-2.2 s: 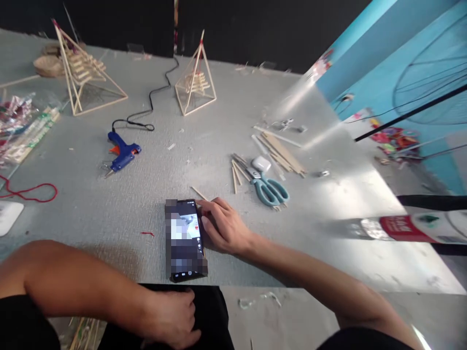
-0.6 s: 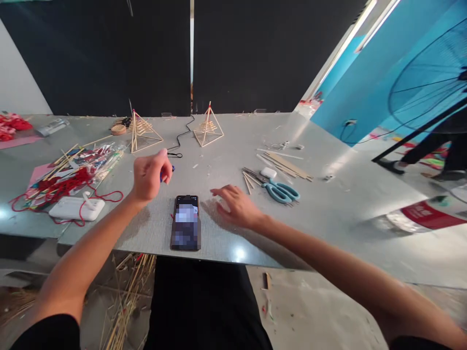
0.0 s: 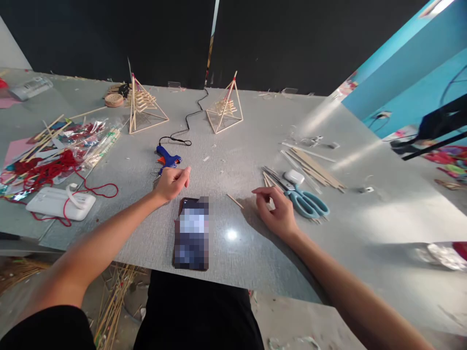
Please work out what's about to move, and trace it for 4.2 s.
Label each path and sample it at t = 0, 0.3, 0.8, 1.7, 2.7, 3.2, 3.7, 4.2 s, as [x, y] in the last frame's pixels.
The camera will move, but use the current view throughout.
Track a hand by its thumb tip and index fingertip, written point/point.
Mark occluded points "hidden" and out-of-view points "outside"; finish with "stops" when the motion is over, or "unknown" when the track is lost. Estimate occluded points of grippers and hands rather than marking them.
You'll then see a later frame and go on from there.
left hand: [190, 169]/[184, 189] [192, 172]/[186, 191] [186, 166]/[189, 187] [194, 172]/[192, 192] [197, 176]/[192, 195] [199, 181]/[192, 198] stops
right hand: [261, 195]/[254, 193] [251, 209]/[243, 206] [216, 234]/[215, 235] [205, 235]/[197, 212] [205, 234]/[195, 215] [214, 217]/[205, 208] [216, 234]/[208, 236] [218, 237]/[211, 239]

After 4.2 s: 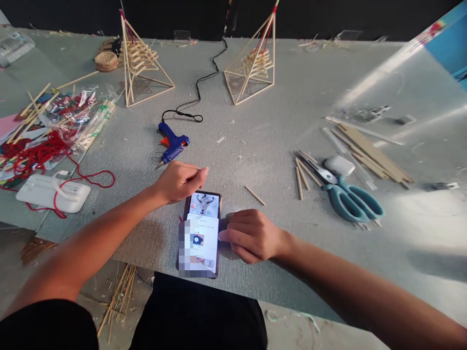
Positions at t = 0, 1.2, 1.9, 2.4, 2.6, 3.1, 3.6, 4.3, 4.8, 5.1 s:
left hand: [209, 172]/[199, 191] [210, 176]/[204, 189] [206, 174]/[200, 187] [204, 175]/[209, 180] [206, 176]/[205, 186] [206, 177]/[199, 190] stops
right hand: [231, 245]/[221, 244] [230, 251]/[209, 241] [219, 227]/[207, 207] [212, 233]/[205, 202] [211, 233]/[205, 201] [211, 232]/[206, 200] [212, 232]/[205, 199] [213, 228]/[205, 200] stops

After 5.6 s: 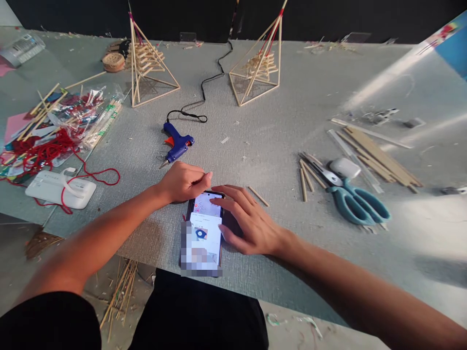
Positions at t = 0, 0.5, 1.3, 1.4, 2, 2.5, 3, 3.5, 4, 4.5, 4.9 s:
right hand: [221, 226]/[210, 203] [229, 240]/[214, 234] [228, 230]/[214, 223] [230, 227]/[215, 221] [233, 228]/[212, 219] [225, 228]/[214, 223] [230, 245]/[215, 236] [226, 265]/[207, 247] [227, 264]/[205, 244] [234, 250]/[210, 238] [233, 256]/[213, 246]

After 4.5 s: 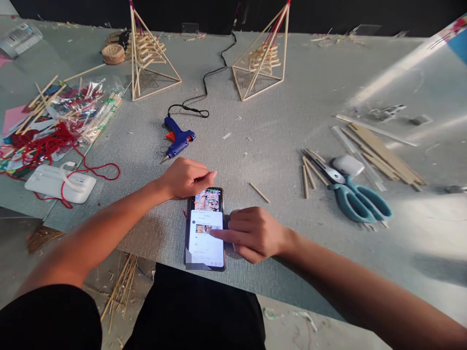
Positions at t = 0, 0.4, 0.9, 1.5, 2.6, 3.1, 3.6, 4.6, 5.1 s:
left hand: [216, 176]/[198, 188] [215, 176]/[195, 188] [214, 175]/[196, 187] [217, 175]/[202, 185] [213, 172]/[213, 172] [211, 172]/[210, 173] stops
right hand: [234, 246]/[210, 234] [233, 252]/[213, 242] [231, 217]/[214, 207] [231, 247]/[211, 235] [231, 238]/[212, 229] [232, 249]/[214, 238] [229, 263]/[208, 248] [227, 238]/[212, 227] [228, 231]/[211, 224]

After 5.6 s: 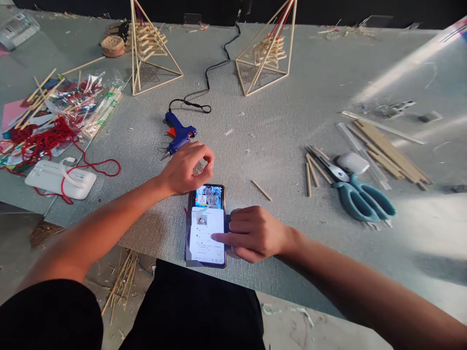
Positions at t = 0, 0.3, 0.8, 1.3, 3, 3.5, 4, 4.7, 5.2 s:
right hand: [232, 249]/[213, 239] [233, 249]/[214, 239] [231, 212]/[216, 200] [231, 217]/[214, 206] [235, 229]/[216, 223] [234, 231]/[214, 223] [237, 234]/[216, 227] [233, 208]/[217, 197] [233, 235]/[212, 226]

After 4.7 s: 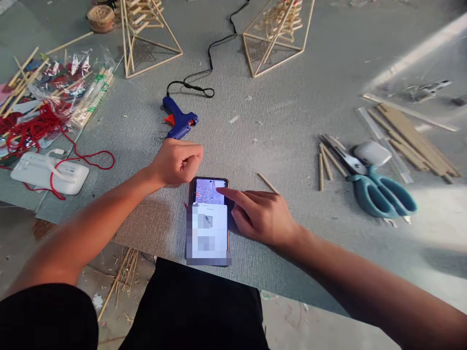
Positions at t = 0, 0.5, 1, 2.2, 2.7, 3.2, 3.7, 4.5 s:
right hand: [237, 203]/[219, 191] [236, 234]/[213, 224] [233, 242]/[206, 233] [234, 208]/[217, 198] [235, 209]/[216, 198] [234, 209]/[216, 197] [238, 206]/[221, 197] [243, 192]/[227, 183]

